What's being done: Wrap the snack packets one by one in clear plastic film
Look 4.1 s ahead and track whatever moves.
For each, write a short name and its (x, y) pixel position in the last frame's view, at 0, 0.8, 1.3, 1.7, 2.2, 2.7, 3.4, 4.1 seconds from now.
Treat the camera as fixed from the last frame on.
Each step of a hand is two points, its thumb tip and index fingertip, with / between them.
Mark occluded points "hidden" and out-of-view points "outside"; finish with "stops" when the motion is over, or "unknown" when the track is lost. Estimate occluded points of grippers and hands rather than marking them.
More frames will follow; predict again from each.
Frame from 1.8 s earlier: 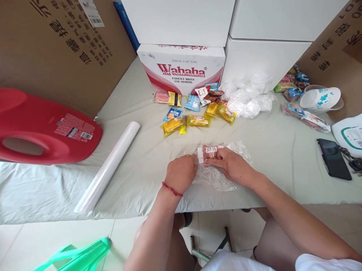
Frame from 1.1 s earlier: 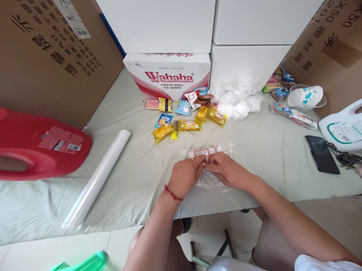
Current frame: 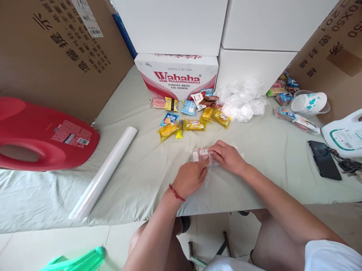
white and red snack packet in clear film: (206, 156) (205, 157) (203, 157) (203, 157) (202, 160) (202, 161) (202, 159) (199, 160)
left hand: (205, 168)/(210, 164) (188, 167)/(199, 153) (188, 162)/(182, 137) (174, 168)/(173, 160) (171, 169)/(172, 172) (182, 179)/(193, 167) (183, 161)/(181, 167) (188, 160)/(186, 161)
right hand: (212, 152)/(208, 153) (209, 151)/(207, 153) (209, 151)/(206, 153) (210, 151)/(207, 154) (210, 153)/(207, 156) (210, 153)/(207, 156) (210, 153)/(207, 155) (203, 163)/(196, 162)

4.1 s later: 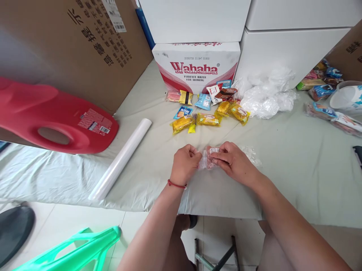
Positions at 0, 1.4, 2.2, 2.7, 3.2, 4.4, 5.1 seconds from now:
white and red snack packet in clear film: (212, 157) (243, 155) (259, 149) (245, 149) (243, 151) (348, 126) (350, 121)
left hand: (200, 156)/(198, 156) (231, 161)/(233, 149) (239, 171)/(247, 158) (239, 157)/(230, 147) (236, 159)/(227, 147) (227, 149)/(220, 150) (214, 157)/(214, 155)
right hand: (216, 161)/(208, 159) (241, 156)/(237, 162) (248, 145)/(242, 140) (237, 149)/(231, 140) (234, 156)/(230, 147) (351, 122)/(347, 125) unknown

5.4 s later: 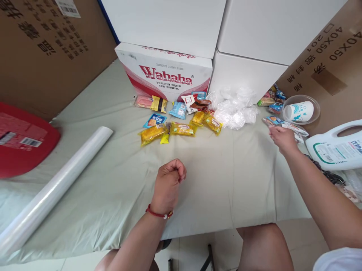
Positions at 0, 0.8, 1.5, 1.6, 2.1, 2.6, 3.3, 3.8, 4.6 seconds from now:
clear plastic film sheet: hidden (223, 115) (211, 164) (209, 165) (209, 166) (213, 165) (194, 154) (186, 171) (205, 157)
left hand: (181, 178)/(180, 176) (185, 181)/(188, 180) (210, 174)/(204, 169) (209, 172)/(205, 172) (208, 162)/(206, 173) (209, 167)/(206, 170) (178, 152)/(172, 156) (177, 148)/(174, 154) (203, 158)/(198, 161)
right hand: (268, 127)/(270, 132) (229, 119)/(228, 118) (212, 157)/(219, 159) (210, 159)/(216, 162) (212, 172)/(210, 172) (219, 162)/(216, 167) (205, 170)/(207, 172) (202, 177)/(199, 174) (208, 164)/(209, 164)

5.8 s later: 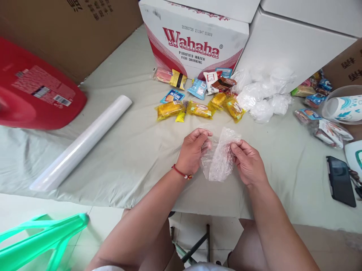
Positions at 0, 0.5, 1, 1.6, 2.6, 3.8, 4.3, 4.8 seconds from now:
clear plastic film sheet: (219, 154) (213, 154) (212, 151) (215, 154) (225, 148) (226, 155) (223, 155) (219, 150)
left hand: (212, 130)/(211, 137) (204, 129)/(210, 135) (196, 122)/(212, 128) (206, 128)/(220, 129) (191, 121)/(205, 121) (188, 122)/(205, 126) (184, 120)/(201, 124) (184, 121)/(201, 124)
right hand: (231, 143)/(229, 146) (234, 140)/(230, 140) (236, 140)/(234, 144) (234, 142)/(226, 143) (261, 133)/(243, 137) (265, 135)/(245, 141) (257, 158)/(245, 140) (251, 149)/(251, 150)

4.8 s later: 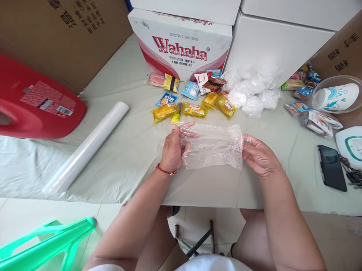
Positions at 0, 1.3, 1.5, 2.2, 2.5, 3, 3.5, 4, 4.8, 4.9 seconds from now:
clear plastic film sheet: (212, 146) (215, 155) (212, 154) (201, 155) (195, 159) (199, 168) (198, 166) (204, 167) (208, 161) (205, 160)
left hand: (177, 121)/(194, 123) (197, 133)/(204, 143) (195, 132)/(202, 141) (172, 119)/(177, 123) (150, 127)/(144, 121) (209, 141)/(203, 135) (175, 122)/(176, 127) (171, 129)/(171, 133) (175, 140)/(170, 125) (182, 144)/(188, 135)
right hand: (240, 142)/(241, 144) (208, 152)/(202, 141) (211, 152)/(206, 151) (210, 183)/(205, 185) (205, 190)/(200, 195) (204, 198)/(201, 205) (225, 182)/(218, 186) (227, 138)/(226, 137) (239, 135)/(241, 127) (241, 136)/(244, 125)

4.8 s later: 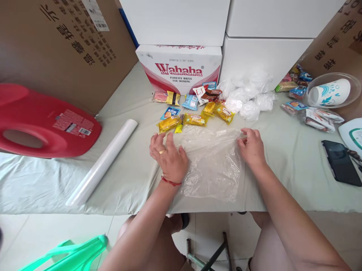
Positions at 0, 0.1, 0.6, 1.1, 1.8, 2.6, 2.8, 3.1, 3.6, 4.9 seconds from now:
yellow snack packet: (225, 113) (225, 113) (225, 113) (225, 113) (225, 113) (225, 113) (225, 113) (222, 112) (198, 100) hidden
left hand: (180, 148)/(175, 134) (187, 151)/(191, 142) (198, 150)/(196, 138) (192, 147)/(193, 138) (176, 139)/(180, 139) (203, 146)/(203, 143) (203, 147)/(204, 143) (197, 144)/(198, 138) unknown
right hand: (240, 138)/(241, 130) (241, 138)/(243, 128) (228, 146)/(229, 133) (216, 220)/(201, 202) (194, 185)/(189, 175) (228, 147)/(225, 150) (231, 123)/(230, 120) (223, 119)/(225, 110) (203, 103)/(201, 86) (167, 119)/(170, 108)

